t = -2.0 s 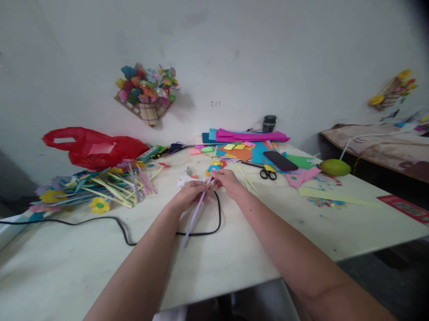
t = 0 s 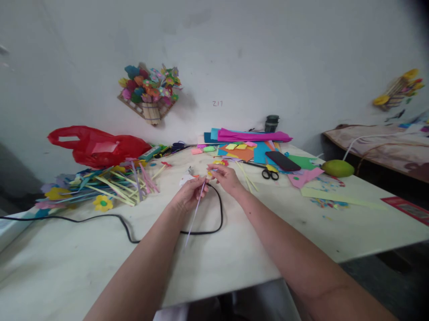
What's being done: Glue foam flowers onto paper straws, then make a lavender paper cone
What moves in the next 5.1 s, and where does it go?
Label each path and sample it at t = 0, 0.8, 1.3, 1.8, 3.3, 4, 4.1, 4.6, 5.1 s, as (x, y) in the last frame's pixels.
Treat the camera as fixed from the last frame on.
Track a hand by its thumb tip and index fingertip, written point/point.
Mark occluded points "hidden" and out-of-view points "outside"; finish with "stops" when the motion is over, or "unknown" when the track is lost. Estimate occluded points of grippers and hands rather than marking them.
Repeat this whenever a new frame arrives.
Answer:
lavender paper straw: (196, 211) (196, 215) (189, 213) (170, 206) (187, 203) stops
white hot glue gun: (186, 180) (186, 180) (186, 180) (190, 178) (225, 170) stops
left hand: (205, 178)/(208, 182) (207, 179)/(208, 183) (201, 176)/(202, 178) (179, 171)/(180, 172) (199, 178)/(197, 183) stops
right hand: (211, 172)/(206, 167) (210, 173)/(205, 175) (209, 173)/(205, 170) (201, 183)/(199, 177) (220, 173)/(220, 179) (220, 176)/(223, 185) stops

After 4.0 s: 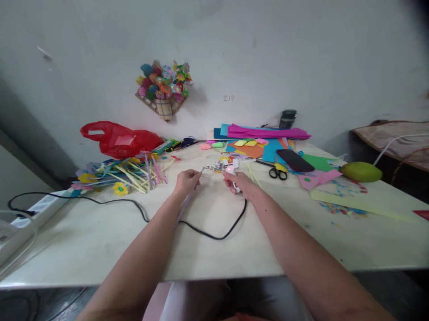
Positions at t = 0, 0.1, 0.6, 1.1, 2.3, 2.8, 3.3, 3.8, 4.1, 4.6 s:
left hand: (203, 173)/(201, 178) (202, 173)/(201, 178) (203, 173)/(201, 178) (202, 173)/(201, 177) (202, 173)/(200, 177) (202, 173)/(200, 177) (202, 172)/(200, 176) (202, 173)/(201, 177) (201, 172)/(202, 175) (188, 166)/(188, 167)

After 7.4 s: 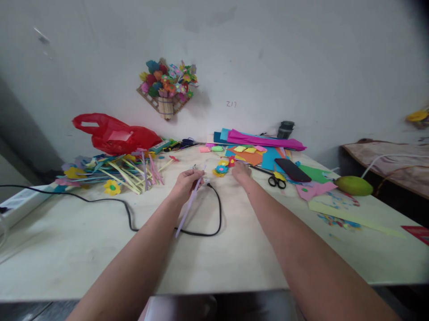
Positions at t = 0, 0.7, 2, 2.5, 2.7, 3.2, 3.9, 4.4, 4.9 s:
red foam flower with yellow center: (231, 162) (231, 166) (215, 169) stops
left hand: (205, 172)/(203, 177) (207, 173)/(204, 178) (213, 178)/(209, 183) (213, 178)/(210, 184) (213, 179)/(209, 183) (212, 179)/(211, 179) (213, 179)/(212, 178) stops
right hand: (235, 168)/(233, 162) (230, 167)/(229, 167) (219, 173)/(217, 171) (219, 173)/(216, 173) (218, 172)/(215, 173) (217, 173)/(212, 174) (216, 174)/(210, 172) (216, 174)/(209, 172) (220, 178)/(215, 160)

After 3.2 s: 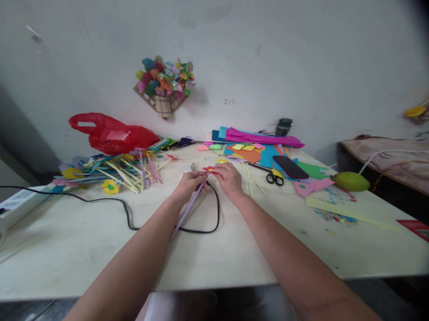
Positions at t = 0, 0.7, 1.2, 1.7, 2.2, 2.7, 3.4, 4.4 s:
right hand: (214, 171)/(210, 172) (214, 172)/(208, 170) (213, 172)/(207, 170) (218, 176)/(213, 158) (221, 178)/(215, 159) (219, 176)/(213, 165) (214, 177)/(211, 172) (213, 174)/(210, 177)

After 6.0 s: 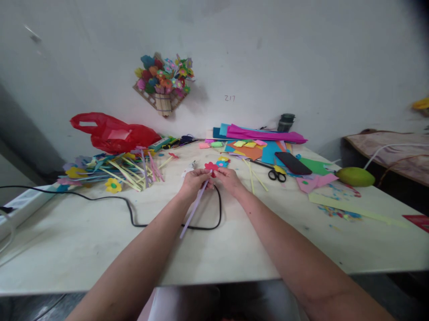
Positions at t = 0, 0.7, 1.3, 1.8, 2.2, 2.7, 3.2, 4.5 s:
lavender paper straw: (195, 206) (194, 206) (195, 198) (193, 195) (192, 189) (202, 177) (197, 172) (159, 167)
red foam flower with yellow center: (211, 168) (212, 167) (209, 161) (203, 155) (195, 151) (204, 142) (182, 137) (156, 149)
left hand: (213, 174)/(212, 173) (214, 173)/(212, 175) (208, 169)/(207, 169) (203, 165)/(202, 166) (196, 159)/(193, 161) (203, 165)/(203, 167) (195, 161)/(193, 164) (165, 167)/(164, 169)
right hand: (214, 171)/(215, 178) (215, 172)/(216, 177) (217, 169)/(217, 166) (207, 176)/(205, 183) (188, 196)/(194, 202) (194, 181)/(199, 189) (197, 184)/(200, 191) (215, 168)/(213, 173)

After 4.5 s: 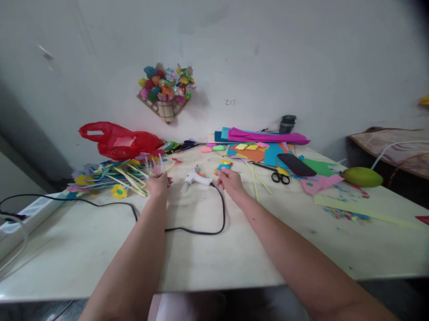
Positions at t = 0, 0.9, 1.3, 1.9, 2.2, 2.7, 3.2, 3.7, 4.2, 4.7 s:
lavender paper straw: (163, 172) (160, 174) (165, 176) (174, 178) (173, 175) (172, 172) (170, 177) (167, 183) stops
red foam flower with yellow center: (160, 155) (164, 160) (167, 161) stops
left hand: (169, 172)/(167, 174) (178, 169)/(176, 172) unknown
right hand: (217, 172)/(215, 177) (233, 165)/(231, 169) (242, 164)/(238, 165) (234, 166)/(231, 169) (217, 176)/(214, 176) (220, 177)/(217, 176) (238, 170)/(235, 169) (254, 177)/(254, 174) stops

